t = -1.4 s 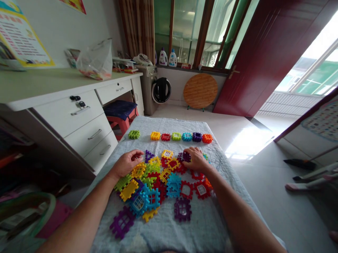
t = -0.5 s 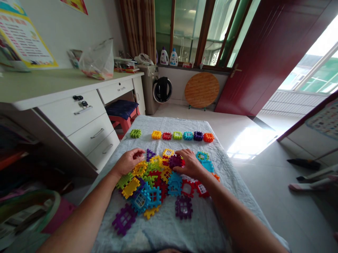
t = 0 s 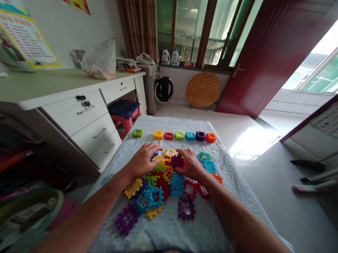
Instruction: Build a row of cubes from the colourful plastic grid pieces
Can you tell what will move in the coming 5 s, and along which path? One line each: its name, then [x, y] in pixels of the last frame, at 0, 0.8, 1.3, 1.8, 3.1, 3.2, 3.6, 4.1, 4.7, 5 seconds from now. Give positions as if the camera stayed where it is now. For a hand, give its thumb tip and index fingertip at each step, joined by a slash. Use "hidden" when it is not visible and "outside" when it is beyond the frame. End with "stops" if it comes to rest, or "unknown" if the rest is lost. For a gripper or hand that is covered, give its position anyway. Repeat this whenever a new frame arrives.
purple square grid piece: [177, 162] [163, 150] [149, 141] hidden [148, 134] stops
left hand: [162, 159]/[164, 150] [161, 158]/[164, 148] [146, 147]/[148, 137] unknown
right hand: [176, 168]/[175, 151] [177, 166]/[181, 142] [185, 161]/[186, 144] [185, 162]/[185, 145] [187, 162]/[187, 146] [187, 162]/[186, 146] [187, 162]/[186, 146] [187, 162]/[186, 146] [188, 162]/[185, 147] [186, 163]/[183, 157]

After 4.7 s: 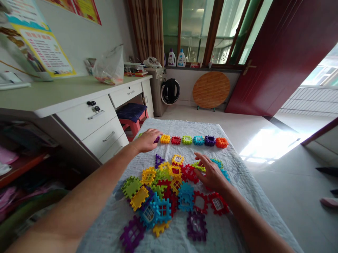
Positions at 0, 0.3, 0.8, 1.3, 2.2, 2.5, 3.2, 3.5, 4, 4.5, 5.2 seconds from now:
purple triangular grid piece: [159, 160] [159, 160] [159, 160] [159, 160] [157, 161] [158, 162] [155, 161] [155, 160] [152, 156] [149, 156] [149, 157]
yellow square grid piece: [176, 183] [176, 183] [176, 183] [177, 183] [192, 170] [192, 171] [181, 159] [181, 159] [186, 158] [186, 158] [164, 137]
yellow square grid piece: [178, 160] [178, 160] [178, 160] [178, 160] [178, 160] [178, 160] [179, 161] [179, 161] [185, 160] [185, 159] [163, 139]
left hand: [156, 144]/[163, 136] [150, 167]/[158, 159] [144, 166]/[146, 159] [145, 165]/[147, 161] [154, 163]/[159, 158] [156, 165]/[155, 162] [156, 165]/[150, 163] [155, 163]/[151, 162] [152, 158]/[150, 153] [151, 160]/[150, 148] [151, 160]/[152, 154]
right hand: [197, 170]/[194, 155] [195, 172]/[191, 165] [188, 174]/[186, 170] [180, 180]/[175, 176] [192, 171]/[192, 161] [190, 176]/[189, 162] [183, 164]/[178, 151] [183, 164]/[177, 151] [187, 164]/[183, 149] [186, 163]/[184, 148] [164, 139]/[164, 128]

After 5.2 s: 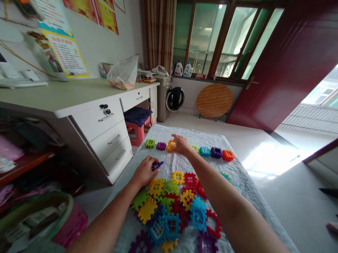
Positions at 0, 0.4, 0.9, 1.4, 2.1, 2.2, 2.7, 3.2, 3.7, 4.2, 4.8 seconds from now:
yellow square grid piece: [178, 177] [178, 177] [178, 177] [178, 177] [178, 177] [178, 177] [178, 177] [180, 178] [197, 177] stops
right hand: [172, 148]/[172, 136] [170, 153]/[171, 137] [171, 153]/[171, 137] [169, 152]/[171, 137] [171, 152]/[173, 136] [173, 151]/[175, 135] [198, 180]/[193, 168] [180, 184]/[178, 170] [198, 182]/[195, 169] [188, 204]/[185, 195] [193, 195]/[188, 193]

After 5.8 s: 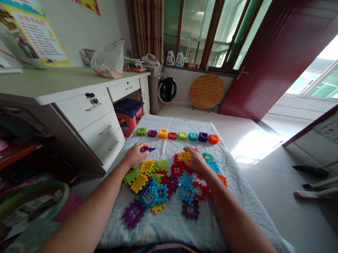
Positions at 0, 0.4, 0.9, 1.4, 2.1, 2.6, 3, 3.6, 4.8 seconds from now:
yellow square grid piece: [183, 157] [183, 157] [183, 157] [163, 131] [161, 132] hidden hidden hidden hidden
yellow square grid piece: [184, 156] [184, 156] [183, 156] [164, 129] stops
right hand: [185, 161]/[183, 151] [184, 161]/[181, 150] [183, 160]/[180, 146] [163, 133]/[164, 122] [163, 136]/[162, 123] [169, 137]/[168, 124] [184, 164]/[180, 154] [182, 157]/[182, 156] [178, 171]/[177, 168]

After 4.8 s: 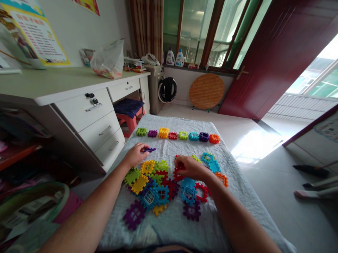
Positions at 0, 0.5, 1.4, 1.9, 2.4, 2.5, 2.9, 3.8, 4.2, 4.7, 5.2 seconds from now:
red window grid pieces: [180, 165] [181, 160] [180, 159] [178, 160] [173, 132] stops
red grid piece with large opening: [191, 168] [191, 168] [191, 168] [191, 168] [191, 168] [191, 168] [191, 168] [191, 168] [190, 167] [180, 162] [177, 164]
red grid piece with round opening: hidden hidden hidden hidden [202, 173] [202, 173] [202, 173] [202, 173] [196, 171] [187, 168] [188, 166]
right hand: [178, 172]/[178, 169] [181, 163]/[183, 160] [179, 166]/[178, 153] [180, 165]/[176, 151] [172, 137]/[173, 125] [172, 137]/[173, 126] [172, 139]/[172, 127] [200, 165]/[194, 151] [192, 173]/[190, 165] [183, 161]/[180, 159] [191, 158]/[187, 155]

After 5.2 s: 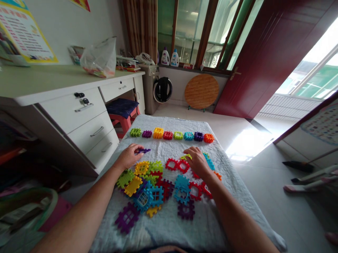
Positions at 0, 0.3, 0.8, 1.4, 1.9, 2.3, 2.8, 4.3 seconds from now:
red grid piece with large opening: [172, 164] [172, 164] [172, 164] [172, 164] [172, 164] [171, 165] [171, 165] [167, 135]
red grid piece with round opening: [183, 166] [183, 166] [185, 163] [188, 169] [177, 161] [172, 163] [171, 163] [168, 133]
right hand: [185, 158]/[182, 155] [182, 174]/[180, 162] [190, 161]/[184, 160] [189, 177]/[182, 162] [173, 168]/[176, 159] [169, 169]/[174, 162] [169, 169]/[173, 163] [166, 139]/[168, 133]

